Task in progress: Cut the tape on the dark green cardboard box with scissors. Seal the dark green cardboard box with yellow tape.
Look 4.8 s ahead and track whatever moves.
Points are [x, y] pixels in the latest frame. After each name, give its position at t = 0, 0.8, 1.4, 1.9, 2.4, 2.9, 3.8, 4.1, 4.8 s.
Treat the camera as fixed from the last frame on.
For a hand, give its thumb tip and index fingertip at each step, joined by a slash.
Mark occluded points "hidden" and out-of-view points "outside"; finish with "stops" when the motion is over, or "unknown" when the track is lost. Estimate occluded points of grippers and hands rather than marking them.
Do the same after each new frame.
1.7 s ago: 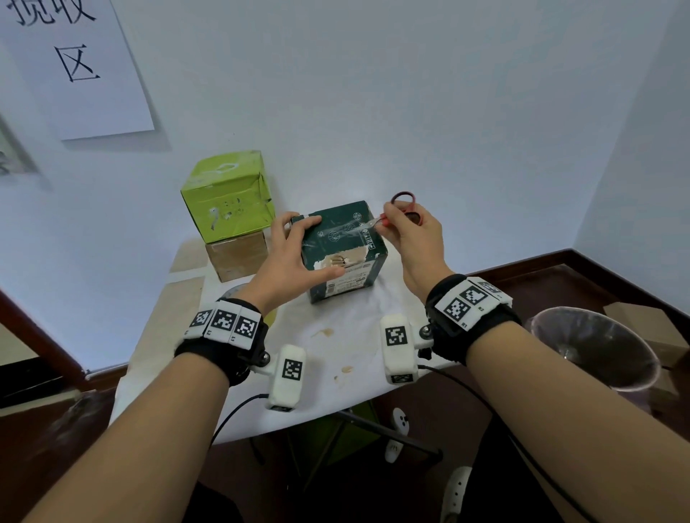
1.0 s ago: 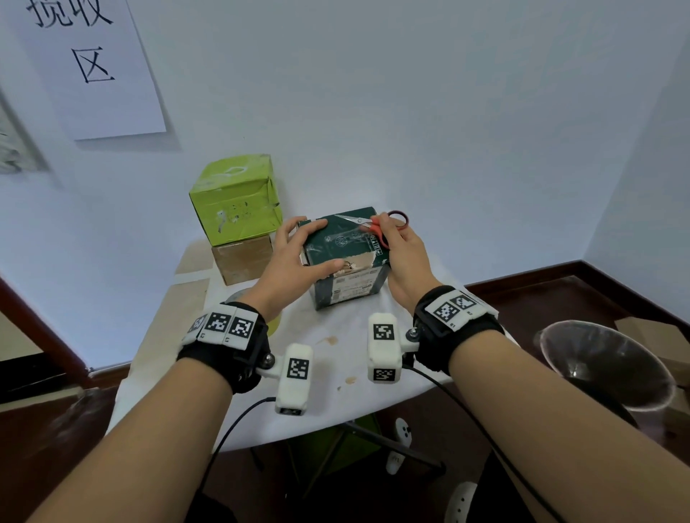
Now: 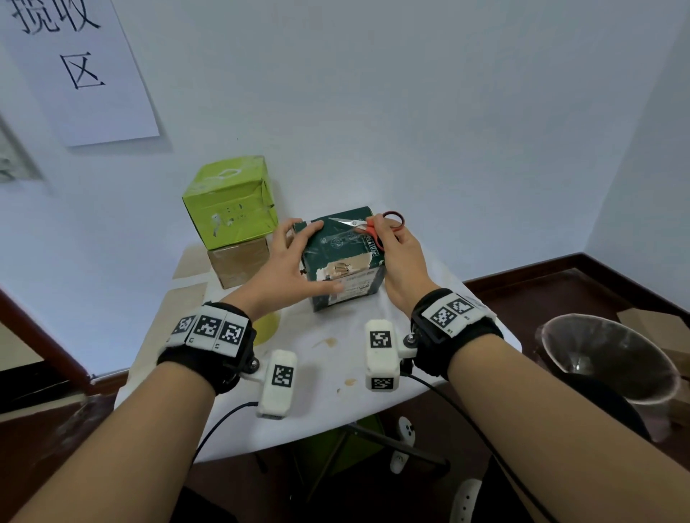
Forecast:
dark green cardboard box: [343, 258] [345, 258] [349, 272] [347, 272] stops
red-handled scissors: [370, 226] [424, 287] [412, 303] stops
yellow tape roll: [262, 325] [262, 325] [262, 325] [262, 325] [262, 325] [215, 292] [276, 167] [298, 166] [343, 161]
left hand: [342, 284]/[324, 223] [338, 281]/[321, 221] [341, 267]/[324, 225] [340, 267]/[322, 225] [271, 232]/[265, 244] [248, 286]/[229, 296] [292, 203]/[296, 195] [310, 193]/[312, 186] [325, 134]/[325, 139]
right hand: [375, 215]/[364, 223] [429, 279]/[423, 273] [352, 221]/[351, 212] [340, 241]/[340, 234] [340, 222]/[336, 224] [341, 196]/[322, 192] [321, 150]/[317, 148] [332, 134]/[329, 137] [335, 129]/[334, 128]

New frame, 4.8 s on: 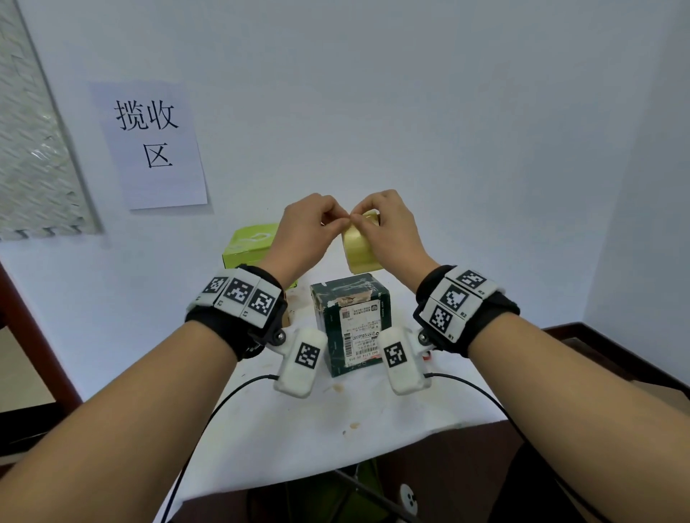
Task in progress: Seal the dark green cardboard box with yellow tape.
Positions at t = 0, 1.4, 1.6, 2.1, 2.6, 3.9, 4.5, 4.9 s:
yellow tape roll: [362, 244] [373, 266] [376, 270] [389, 321] [381, 342] [389, 328] stops
left hand: [346, 217]/[346, 221] [360, 234]/[358, 232] [356, 234]/[355, 235] [361, 261]/[362, 263] [355, 284]/[356, 287] [351, 295]/[353, 297] [356, 299]/[344, 307] [353, 303]/[350, 306]
right hand: [353, 214]/[352, 213] [356, 252]/[357, 253] [356, 252]/[359, 257] [360, 284]/[361, 304] [367, 295]/[368, 306] [389, 288]/[383, 296] stops

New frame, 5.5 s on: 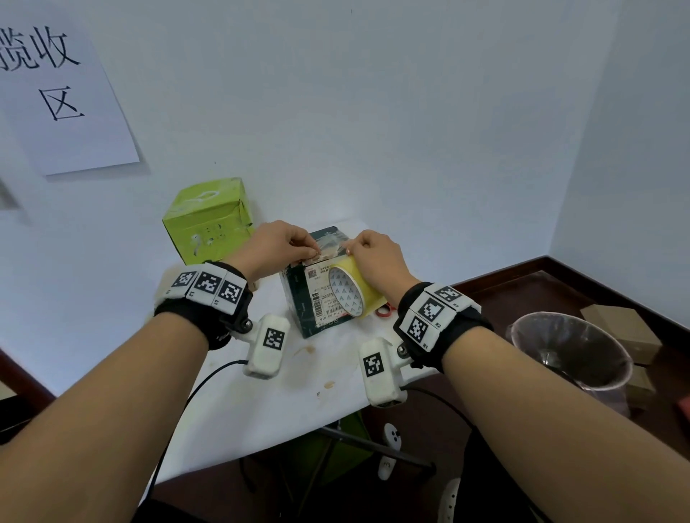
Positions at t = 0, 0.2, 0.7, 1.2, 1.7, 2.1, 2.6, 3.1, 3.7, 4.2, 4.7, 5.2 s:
yellow tape roll: [357, 286] [356, 286] [357, 287] [355, 288] [357, 288] [357, 288] [346, 285] [341, 292] [333, 295] [332, 300] stops
left hand: [315, 252]/[318, 254] [314, 252]/[316, 254] [315, 254]/[318, 255] [313, 254]/[318, 254] [315, 252]/[315, 252] [306, 239]/[311, 238] [289, 203]/[301, 225] [311, 232]/[307, 240] [308, 230]/[302, 239] [300, 229]/[294, 232] stops
right hand: [355, 244]/[347, 252] [356, 243]/[346, 252] [352, 242]/[351, 253] [349, 240]/[350, 253] [348, 239]/[351, 254] [348, 239]/[350, 253] [337, 232]/[335, 245] [332, 240]/[328, 253] [318, 258]/[318, 270] [313, 264]/[315, 281] [310, 264]/[313, 282] [315, 262]/[315, 282]

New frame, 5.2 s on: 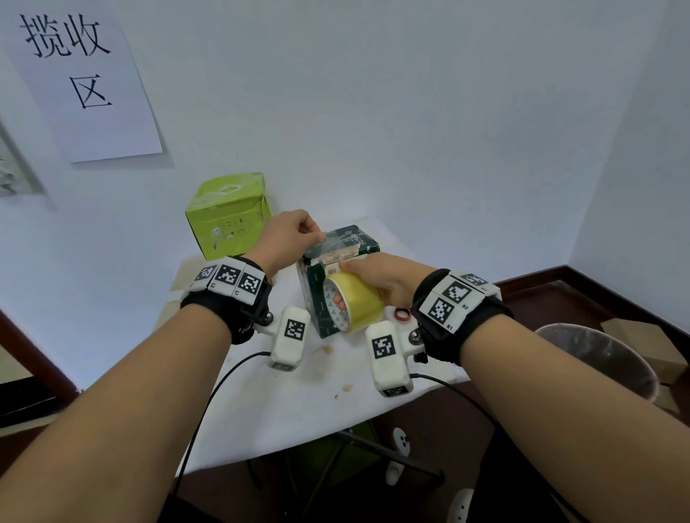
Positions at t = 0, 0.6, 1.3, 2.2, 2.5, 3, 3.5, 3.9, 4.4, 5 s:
yellow tape roll: [353, 301] [352, 302] [355, 304] [352, 302] [352, 305] [350, 305] [356, 310] [352, 312] [350, 323] [357, 322]
left hand: [324, 233]/[317, 235] [324, 234]/[317, 237] [326, 242]/[319, 245] [311, 239]/[319, 241] [307, 242]/[329, 245] [304, 255]/[339, 240] [332, 251]/[337, 243] [335, 264]/[336, 247] [339, 262]/[338, 247] [343, 266]/[338, 243]
right hand: [340, 262]/[340, 282] [340, 265]/[336, 286] [343, 268]/[342, 288] [341, 268]/[341, 288] [336, 269]/[338, 286] [336, 268]/[336, 281] [354, 280]/[345, 283] [349, 283]/[342, 288] [348, 293]/[341, 300] [347, 284]/[348, 295]

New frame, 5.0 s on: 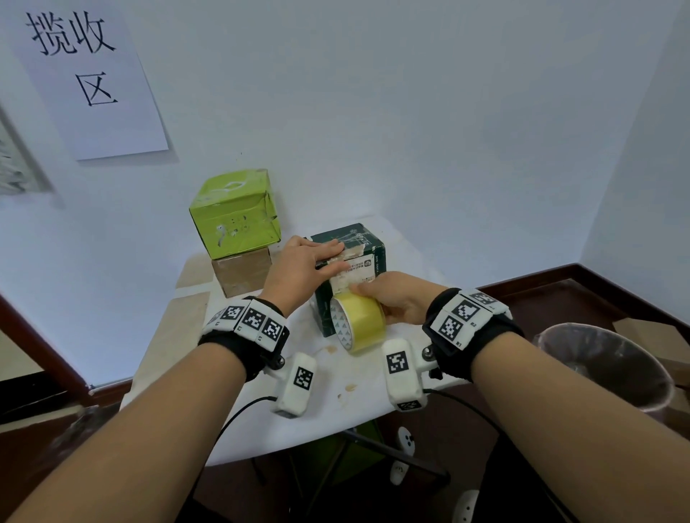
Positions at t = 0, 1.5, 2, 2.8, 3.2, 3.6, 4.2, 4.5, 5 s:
red-handled scissors: hidden [409, 313] [407, 219] [343, 230] [340, 234] [339, 232] [339, 231] [338, 230] [353, 265]
yellow tape roll: [358, 321] [340, 318] [340, 318] [340, 318] [318, 321] stops
left hand: [346, 264]/[341, 240] [344, 263]/[341, 241] [341, 263]/[339, 240] [293, 269]/[295, 280] [326, 283]/[322, 289] [324, 287]/[328, 288] [327, 277]/[334, 286] [327, 281]/[332, 288] [328, 283]/[332, 288]
right hand: [349, 283]/[351, 294] [413, 317]/[420, 309] [405, 226]/[403, 222] [346, 241]/[343, 223] [344, 243]/[344, 229] [343, 243]/[345, 231] [343, 240]/[346, 228] [341, 243]/[338, 233] [336, 274]/[369, 278]

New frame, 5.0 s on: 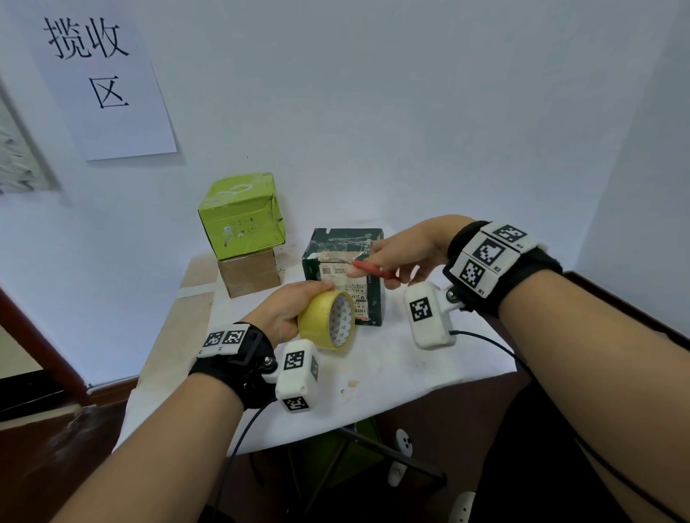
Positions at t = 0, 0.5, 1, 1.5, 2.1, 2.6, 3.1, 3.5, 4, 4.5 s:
red-handled scissors: [362, 266] [359, 276] [360, 273] [342, 268] [414, 271] [404, 296] stops
yellow tape roll: [327, 319] [323, 318] [322, 315] [321, 316] [321, 316] [324, 314] [316, 310] [307, 333] [286, 314] [267, 295]
left hand: [335, 284]/[338, 289] [333, 285]/[335, 290] [333, 283]/[334, 289] [336, 283]/[338, 289] [335, 285]/[336, 289] [334, 283]/[336, 288] [331, 280]/[332, 286] [330, 308]/[332, 308] [306, 289]/[308, 292] [289, 268]/[288, 271]
right hand: [345, 275]/[376, 279] [351, 288]/[368, 293] [354, 287]/[369, 284] [332, 276]/[352, 285] [417, 277]/[429, 278] [394, 232]/[386, 237] [324, 256]/[323, 242] [322, 259]/[324, 238] [327, 268]/[324, 240] [362, 253]/[320, 246]

